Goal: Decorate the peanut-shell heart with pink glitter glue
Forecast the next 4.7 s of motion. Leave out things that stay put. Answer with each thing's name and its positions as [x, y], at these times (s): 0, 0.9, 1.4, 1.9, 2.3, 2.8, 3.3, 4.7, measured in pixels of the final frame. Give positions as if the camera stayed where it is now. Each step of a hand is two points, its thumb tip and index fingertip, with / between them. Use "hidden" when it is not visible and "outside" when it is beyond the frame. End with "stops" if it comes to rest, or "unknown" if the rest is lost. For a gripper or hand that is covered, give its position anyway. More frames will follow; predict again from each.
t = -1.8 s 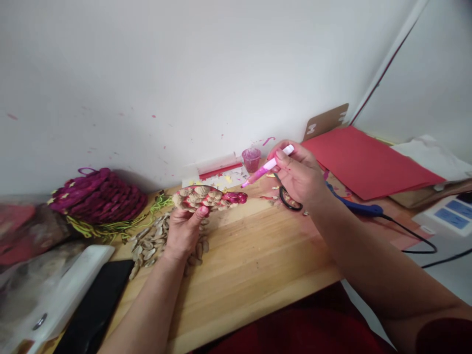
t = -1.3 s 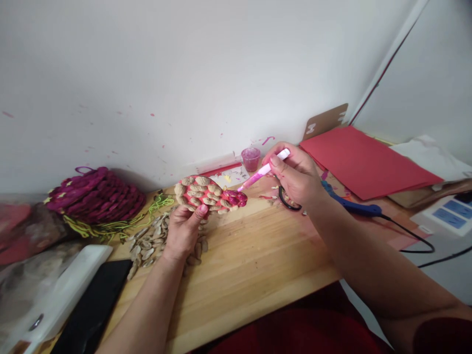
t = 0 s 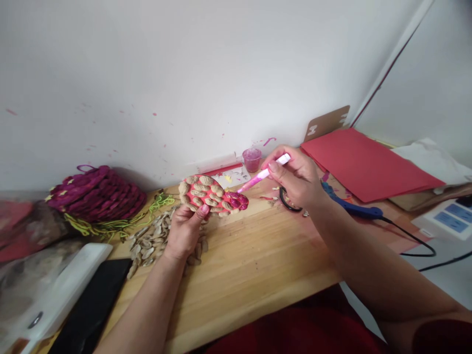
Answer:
white and pink brush: [265, 173] [264, 174] [256, 180] [252, 186] [248, 187] [246, 189] [251, 182] [253, 179]
left hand: [208, 206]/[204, 211] [208, 205]/[204, 210] [212, 206]/[210, 208] [209, 201]/[208, 207] [209, 201]/[208, 203] [209, 202]/[208, 205] [208, 202]/[207, 204] [205, 199]/[205, 200]
right hand: [267, 161]/[267, 169] [268, 161]/[269, 169] [257, 173]/[257, 176] [250, 180]/[253, 183] [247, 183]/[249, 187] [246, 182]/[248, 186] [250, 171]/[255, 175] [253, 168]/[256, 173]

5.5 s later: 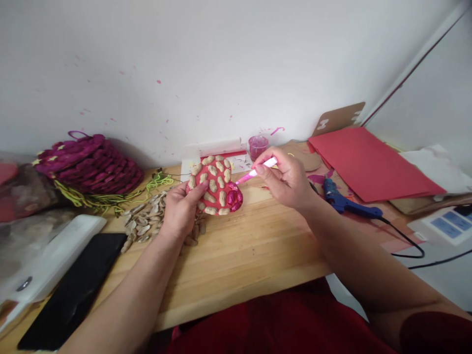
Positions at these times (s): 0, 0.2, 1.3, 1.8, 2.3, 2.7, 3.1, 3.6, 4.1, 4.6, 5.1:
red cutout covered with peanut shells: [215, 186] [215, 186] [213, 184] [214, 185] [215, 183] [213, 178] [214, 174] [216, 176] [221, 181] [222, 184] [221, 186]
white and pink brush: [255, 172] [252, 175] [260, 169] [259, 171] [268, 158] [275, 130] [260, 141] [261, 137] [260, 149] [253, 160] [248, 166]
left hand: [211, 182]/[208, 186] [211, 182]/[207, 186] [208, 180]/[207, 183] [209, 181]/[209, 183] [208, 180]/[206, 182] [208, 180]/[201, 190] [209, 182]/[206, 184] [210, 181]/[208, 190] [219, 184]/[215, 193] [219, 184]/[213, 197] [214, 186]/[209, 198]
right hand: [255, 167]/[257, 171] [254, 169]/[255, 173] [261, 160]/[261, 166] [258, 164]/[260, 169] [271, 149]/[270, 155] [278, 124]/[277, 127] [256, 141]/[259, 143] [257, 139]/[261, 142] [267, 133]/[265, 143] [254, 156]/[253, 160] [249, 166]/[247, 167]

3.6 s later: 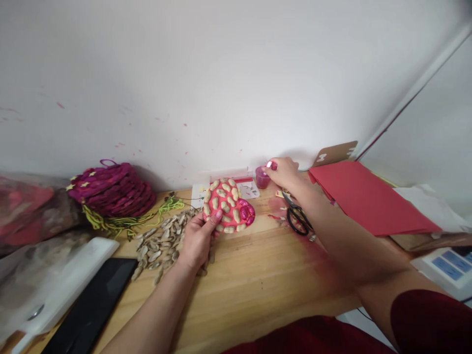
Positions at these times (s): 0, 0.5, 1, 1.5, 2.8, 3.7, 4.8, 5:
red cutout covered with peanut shells: [227, 206] [233, 211] [233, 214] [232, 215] stops
white and pink brush: [267, 168] [270, 188] [264, 197] [260, 203] [264, 197] [257, 204] [253, 209] [254, 209]
left hand: [223, 211]/[219, 218] [231, 215]/[226, 221] [231, 215]/[224, 226] stops
right hand: [263, 169]/[267, 172] [277, 177]/[274, 182] [265, 194]/[264, 196] [260, 202]/[259, 203] [264, 197]/[262, 199] [257, 205]/[254, 208] [253, 209]/[252, 212] [254, 209]/[253, 212]

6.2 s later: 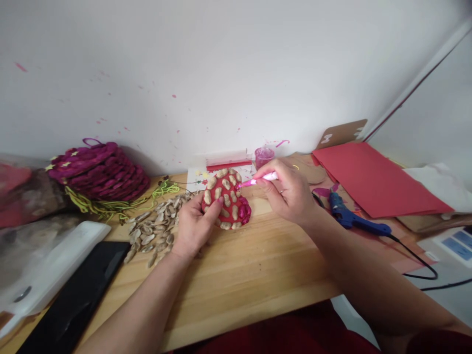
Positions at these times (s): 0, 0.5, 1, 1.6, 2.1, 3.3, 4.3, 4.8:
white and pink brush: [257, 180] [255, 180] [261, 176] [263, 174] [267, 171] [271, 167] stops
left hand: [223, 201]/[219, 207] [224, 200]/[219, 207] [223, 196]/[219, 201] [221, 195]/[217, 201] [222, 196]/[216, 202] [222, 199]/[218, 205] [215, 193]/[215, 190] [218, 194]/[216, 193]
right hand: [256, 180]/[255, 183] [256, 180]/[254, 182] [265, 170]/[264, 172] [268, 166]/[267, 169] [271, 165]/[269, 168] [278, 156]/[272, 162] [280, 157]/[272, 165] [282, 156]/[273, 164]

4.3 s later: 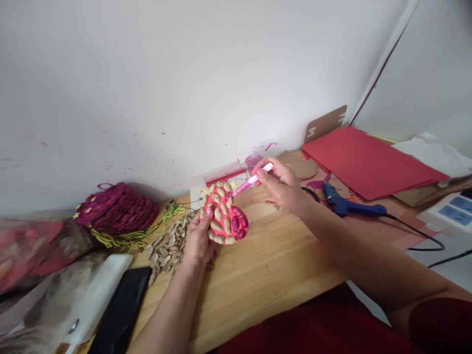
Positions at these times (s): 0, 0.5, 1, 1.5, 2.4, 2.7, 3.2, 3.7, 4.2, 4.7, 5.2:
white and pink brush: [253, 180] [254, 180] [253, 182] [253, 181] [253, 179] [250, 188] [251, 183] [251, 184] [247, 190] [243, 198] [245, 195]
right hand: [256, 170]/[255, 175] [258, 169]/[256, 174] [255, 175]/[254, 179] [257, 171]/[256, 175] [256, 172]/[255, 177] [252, 180]/[252, 183] [252, 177]/[253, 181] [253, 181]/[251, 183] [249, 185]/[248, 187] [242, 197]/[242, 199] [243, 195]/[243, 198]

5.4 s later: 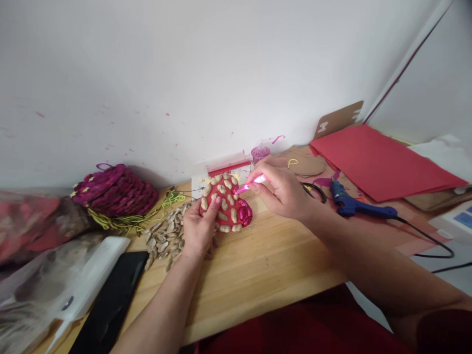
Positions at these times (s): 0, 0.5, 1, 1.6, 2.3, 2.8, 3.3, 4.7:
white and pink brush: [251, 185] [258, 172] [261, 169] [259, 171] stops
right hand: [251, 182]/[251, 185] [262, 162]/[261, 166] [266, 160]/[264, 164] [264, 164]/[260, 168] [264, 166]/[261, 169] [264, 163]/[263, 168] [264, 163]/[262, 168] [261, 168]/[259, 172]

